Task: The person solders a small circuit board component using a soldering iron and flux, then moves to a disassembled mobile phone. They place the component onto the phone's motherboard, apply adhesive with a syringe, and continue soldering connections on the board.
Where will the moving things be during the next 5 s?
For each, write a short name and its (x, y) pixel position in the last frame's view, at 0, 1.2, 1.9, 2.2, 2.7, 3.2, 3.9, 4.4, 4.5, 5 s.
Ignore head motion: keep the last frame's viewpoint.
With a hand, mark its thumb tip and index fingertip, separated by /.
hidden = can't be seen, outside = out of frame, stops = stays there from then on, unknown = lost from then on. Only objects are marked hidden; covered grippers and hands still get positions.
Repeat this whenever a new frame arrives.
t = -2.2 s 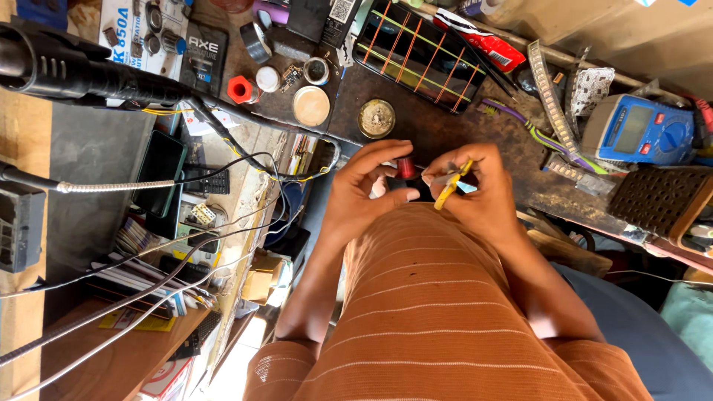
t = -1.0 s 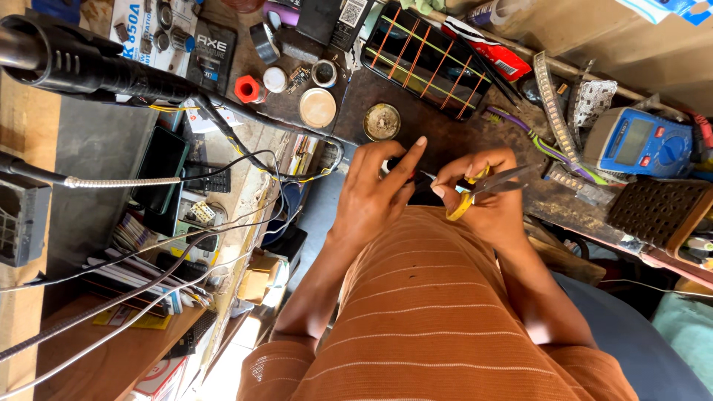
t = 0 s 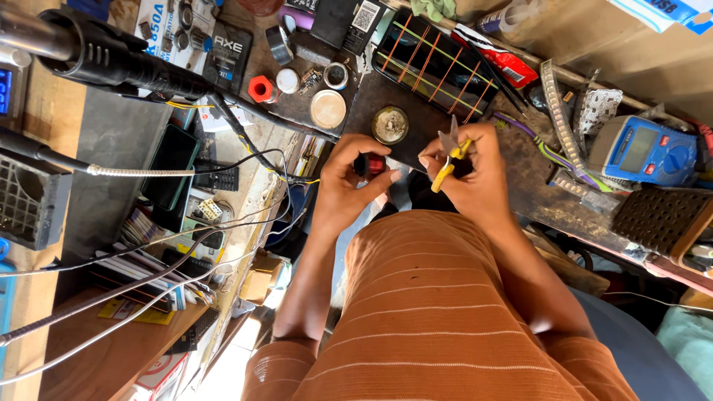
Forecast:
red wire spool: (372, 165) (348, 142) (342, 143) (331, 145) hidden hidden (368, 158) (424, 85) stops
yellow-handled scissors: (451, 156) (406, 236) (390, 228) (390, 233) (577, 215) (542, 172) (504, 119) (511, 119) stops
left hand: (396, 178)/(386, 153) (372, 132)/(365, 126) (365, 134)/(360, 130) (351, 135)/(346, 131) (335, 186)/(339, 181) (366, 218)/(374, 221) (388, 164)/(376, 141) (432, 95)/(427, 54) (433, 95)/(428, 54) (380, 168)/(374, 154)
right hand: (426, 161)/(456, 142) (400, 249)/(385, 246) (381, 242)/(373, 242) (381, 252)/(373, 247) (538, 244)/(575, 210) (556, 212)/(579, 161) (514, 138)/(531, 113) (515, 182)/(522, 165) (500, 205)/(505, 187) (488, 214)/(504, 185)

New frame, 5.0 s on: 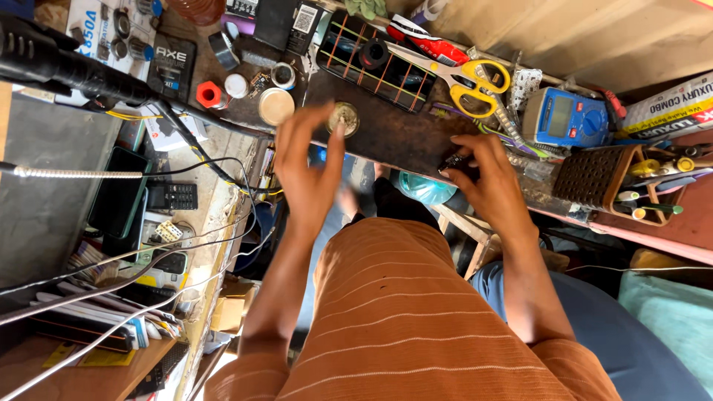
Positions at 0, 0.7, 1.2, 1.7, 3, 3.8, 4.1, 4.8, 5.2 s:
small circuit board: (455, 162) (322, 222) (315, 327) outside outside outside outside outside outside
left hand: (340, 130)/(332, 113) (286, 272)/(282, 264) outside outside outside outside outside outside outside
right hand: (448, 174)/(458, 143) (303, 274)/(298, 249) (291, 388)/(256, 376) outside outside outside outside outside outside

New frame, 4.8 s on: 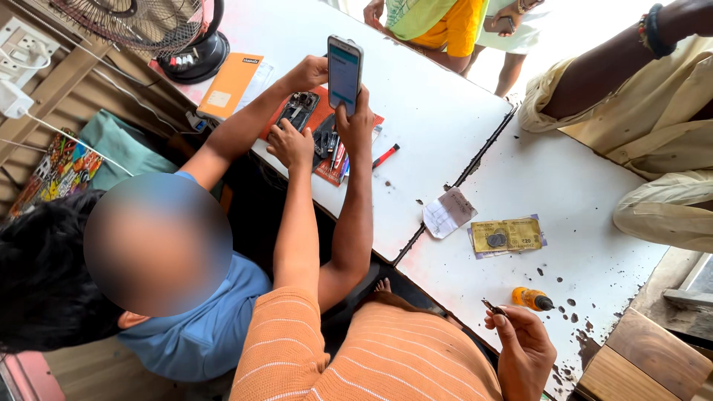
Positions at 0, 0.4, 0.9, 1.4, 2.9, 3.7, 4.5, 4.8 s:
small circuit board: (492, 307) (488, 308) (491, 327) hidden (603, 323) (632, 349) (601, 374) (596, 372)
disassembled black phone: (296, 113) (297, 108) (291, 117) (286, 212) (513, 299) (530, 314) stops
orange bottle with black cap: (531, 299) (531, 299) (531, 299) (531, 299) (567, 318) (577, 316) stops
left hand: (313, 116)/(296, 121) (317, 114)/(292, 116) (321, 115)/(280, 100) (333, 244)/(303, 221) (529, 332)/(503, 282) (541, 301)/(543, 286) (548, 298)/(550, 297) (546, 299)/(545, 292)
right hand: (500, 318)/(501, 309) (495, 319)/(495, 310) (499, 334)/(502, 324) (639, 385)/(639, 380) (609, 321)/(608, 316) (636, 348)/(638, 344) (609, 367)/(612, 365) (603, 370)/(606, 367)

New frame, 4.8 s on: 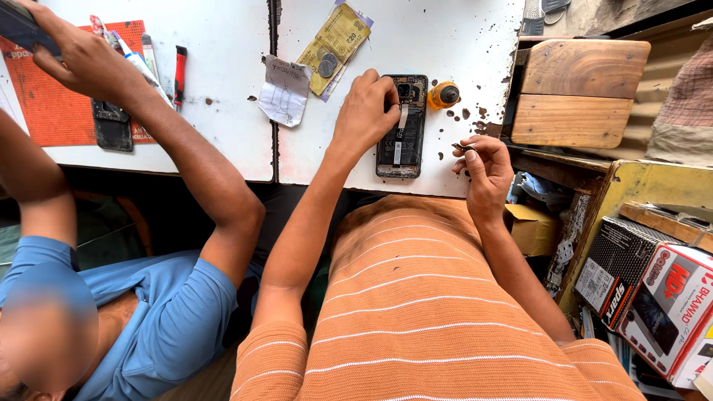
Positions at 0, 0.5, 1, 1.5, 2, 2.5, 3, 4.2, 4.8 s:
left hand: (400, 102)/(395, 97) (403, 102)/(395, 92) (390, 95)/(390, 88) (386, 92)/(387, 91) (391, 110)/(392, 102) (400, 109)/(399, 96) (399, 112)/(395, 96) (390, 107)/(388, 90) (377, 98)/(378, 89)
right hand: (468, 140)/(469, 136) (468, 140)/(471, 135) (468, 139)/(470, 134) (469, 141)/(471, 135) (472, 144)/(474, 138) (475, 140)/(477, 134) (474, 143)/(474, 137) (472, 137)/(475, 132) (468, 126)/(470, 121)

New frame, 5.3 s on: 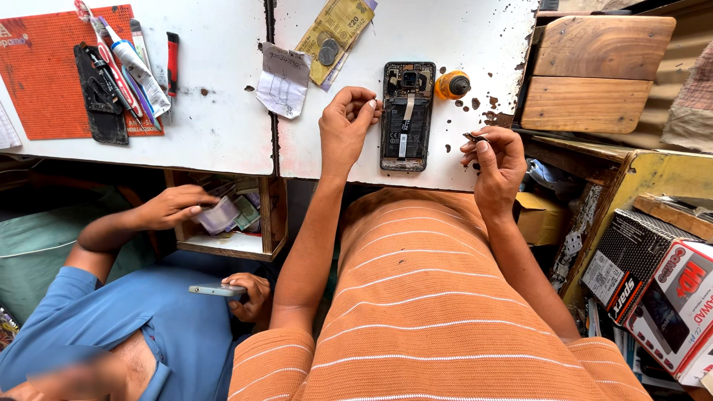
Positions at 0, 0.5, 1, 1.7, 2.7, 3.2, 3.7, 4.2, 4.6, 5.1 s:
small circuit board: (474, 137) (472, 138) (473, 140) (420, 167) (391, 179) (375, 178) (379, 169) (388, 169) hidden hidden
left hand: (379, 87)/(382, 82) (378, 89)/(382, 82) (376, 88)/(381, 82) (417, 177)/(414, 155) (384, 175)/(384, 170) (373, 171)/(372, 162) (390, 165)/(387, 157) (398, 164)/(394, 161) (402, 151)/(389, 149) (422, 125)/(417, 118)
right hand: (479, 124)/(481, 119) (478, 125)/(481, 119) (477, 127)/(480, 121) (428, 166)/(429, 158) (451, 152)/(447, 126) (440, 140)/(436, 131) (444, 125)/(445, 113) (452, 116)/(449, 107) stops

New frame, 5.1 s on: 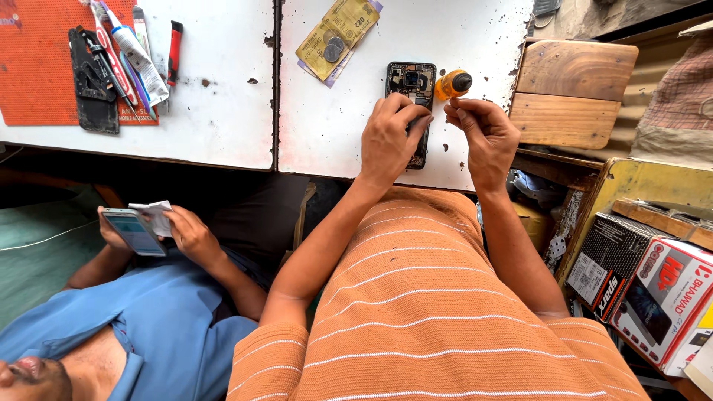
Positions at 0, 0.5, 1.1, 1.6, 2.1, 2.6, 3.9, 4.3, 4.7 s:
orange bottle with black cap: (452, 85) (452, 85) (452, 85) (455, 78) (474, 39) stops
left hand: (432, 118)/(427, 111) (422, 109)/(416, 110) (417, 95)/(410, 103) (419, 94)/(412, 102) (416, 97)/(409, 104) (397, 139)/(390, 123) (376, 140)/(362, 102) (377, 130)/(362, 111) (374, 130)/(357, 122)
right hand: (460, 107)/(458, 98) (453, 110)/(455, 101) (463, 124)/(467, 119) (446, 89)/(473, 44) (470, 63)/(500, 28) (441, 127)/(458, 96) (429, 138)/(440, 91) (425, 131)/(434, 121) (406, 139)/(417, 140)

